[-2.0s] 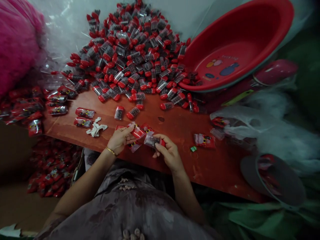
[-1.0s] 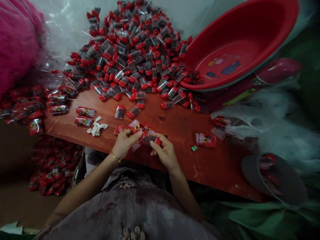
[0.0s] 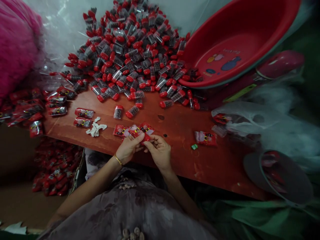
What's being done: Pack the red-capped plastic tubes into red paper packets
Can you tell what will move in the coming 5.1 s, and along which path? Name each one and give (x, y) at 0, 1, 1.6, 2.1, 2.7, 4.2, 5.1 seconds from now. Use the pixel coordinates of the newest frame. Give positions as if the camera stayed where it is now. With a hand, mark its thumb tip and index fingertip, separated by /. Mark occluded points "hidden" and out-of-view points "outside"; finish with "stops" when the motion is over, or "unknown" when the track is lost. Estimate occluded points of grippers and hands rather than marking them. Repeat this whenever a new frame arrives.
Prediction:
red printed packet: (140, 135) (139, 136) (84, 114) (70, 117) stops
red-capped plastic tube: (166, 103) (166, 103) (165, 103) hidden hidden (151, 119) (156, 137)
red printed packet: (146, 128) (146, 128) (146, 128) (146, 128) (146, 128) (134, 128) (134, 130)
left hand: (146, 134)/(145, 140) (145, 139)/(146, 145) (86, 113)/(93, 114) (130, 133)/(130, 128) (122, 132)/(121, 125) (137, 127)/(138, 130) (135, 125)/(135, 128)
right hand: (143, 141)/(147, 138) (141, 142)/(142, 135) (162, 108)/(167, 101) (139, 115)/(134, 108) (147, 120)/(145, 112) (140, 129)/(138, 134) (156, 143)/(156, 132)

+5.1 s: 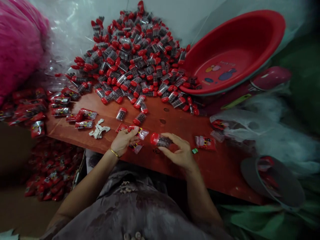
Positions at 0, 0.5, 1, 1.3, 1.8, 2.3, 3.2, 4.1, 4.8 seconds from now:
red-capped plastic tube: (161, 140) (154, 142) (149, 139) (149, 139) (143, 136) hidden hidden hidden hidden
red printed packet: (138, 133) (138, 134) (136, 131) (136, 129) (134, 127) (134, 129) (101, 108) stops
red-capped plastic tube: (140, 119) (140, 119) (140, 119) (140, 119) (140, 119) (140, 119) (143, 124) hidden (152, 125)
red printed packet: hidden hidden hidden hidden hidden hidden (125, 132) (126, 128) (133, 128)
left hand: (141, 128)/(139, 131) (145, 133)/(143, 136) (148, 133)/(146, 138) (146, 131)/(145, 134) (143, 128)/(142, 131) (142, 129)/(141, 134) (130, 131)/(129, 126) (128, 127)/(127, 125) (138, 129)/(137, 130)
right hand: (160, 146)/(160, 135) (155, 147)/(154, 137) (145, 141)/(147, 132) (146, 142)/(147, 132) (139, 141)/(142, 130) (141, 139)/(142, 136) (142, 128)/(142, 119) (133, 130)/(130, 125) (139, 131)/(137, 137)

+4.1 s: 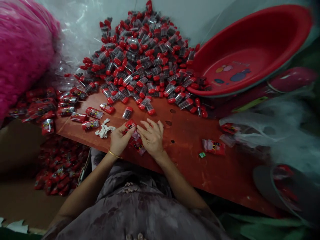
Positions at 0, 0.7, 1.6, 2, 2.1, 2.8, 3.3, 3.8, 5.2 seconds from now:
red-capped plastic tube: hidden (158, 126) (163, 137) (160, 148) (162, 148) (156, 139) hidden hidden hidden
red printed packet: (132, 129) (139, 129) (144, 132) (150, 137) (151, 139) (146, 129) (142, 126) (144, 125) (162, 130)
left hand: (134, 128)/(133, 126) (144, 130)/(142, 131) (145, 129)/(142, 130) (153, 135)/(151, 134) (153, 135)/(150, 135) (153, 133)/(148, 135) (153, 131)/(154, 134) (155, 132)/(153, 136) (159, 135)/(161, 131)
right hand: (138, 131)/(136, 126) (144, 132)/(142, 138) (165, 139)/(161, 137) (163, 144)/(159, 152) (163, 143)/(159, 150) (158, 140)/(156, 140) (150, 139)/(150, 143) (148, 141)/(149, 144) (166, 134)/(163, 134)

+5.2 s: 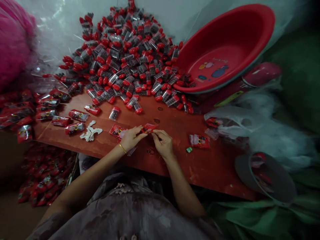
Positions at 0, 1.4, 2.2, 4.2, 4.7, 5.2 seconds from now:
red printed packet: (149, 129) (149, 130) (146, 131) (92, 110) (99, 112) hidden
left hand: (147, 134)/(149, 130) (144, 135)/(144, 133) (149, 136)/(148, 130) (90, 114)/(89, 106) (95, 114)/(105, 112) (80, 116)/(82, 109)
right hand: (153, 133)/(150, 133) (147, 135)/(146, 130) (149, 136)/(147, 133) (138, 110)/(134, 105) (97, 96)/(93, 88) (119, 104)/(115, 100)

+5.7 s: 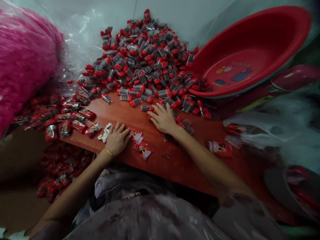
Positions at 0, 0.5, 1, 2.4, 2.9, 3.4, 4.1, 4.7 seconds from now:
red-capped plastic tube: hidden (171, 136) (171, 136) (174, 140) (173, 153) (169, 146) (166, 143) (168, 144)
red printed packet: (136, 135) (132, 132) (144, 128) (154, 136) (159, 143) (157, 134) (163, 131) (155, 132)
left hand: (131, 135)/(131, 130) (131, 135)/(126, 126) (146, 130)/(145, 129) (155, 133)/(148, 137) (158, 138)/(154, 142) (164, 140)/(158, 140) (160, 136)/(157, 138) unknown
right hand: (150, 119)/(147, 113) (136, 136)/(132, 134) (147, 133)/(145, 128) (172, 143)/(173, 141) (168, 152)/(166, 151) (166, 146)/(164, 145) (172, 142)/(167, 142) (167, 142)/(164, 142)

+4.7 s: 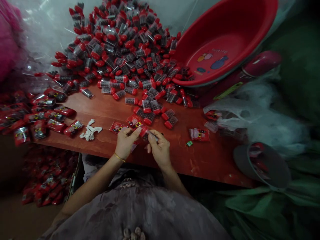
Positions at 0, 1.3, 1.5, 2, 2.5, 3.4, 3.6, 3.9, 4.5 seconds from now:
red printed packet: (138, 125) (126, 128) (89, 114) (79, 109) stops
red-capped plastic tube: hidden hidden hidden (154, 129) (154, 129) (156, 130) (154, 130) (153, 146) (148, 138)
red printed packet: (118, 127) (118, 127) (118, 127) (112, 128) (118, 124) (133, 126) (133, 127) stops
right hand: (149, 134)/(147, 134) (132, 132)/(139, 134) (143, 124)/(144, 117) (121, 131)/(118, 126) (128, 129)/(128, 121) (160, 131)/(152, 124) (157, 133)/(154, 130) (156, 147)/(154, 152) (146, 137)/(145, 141)

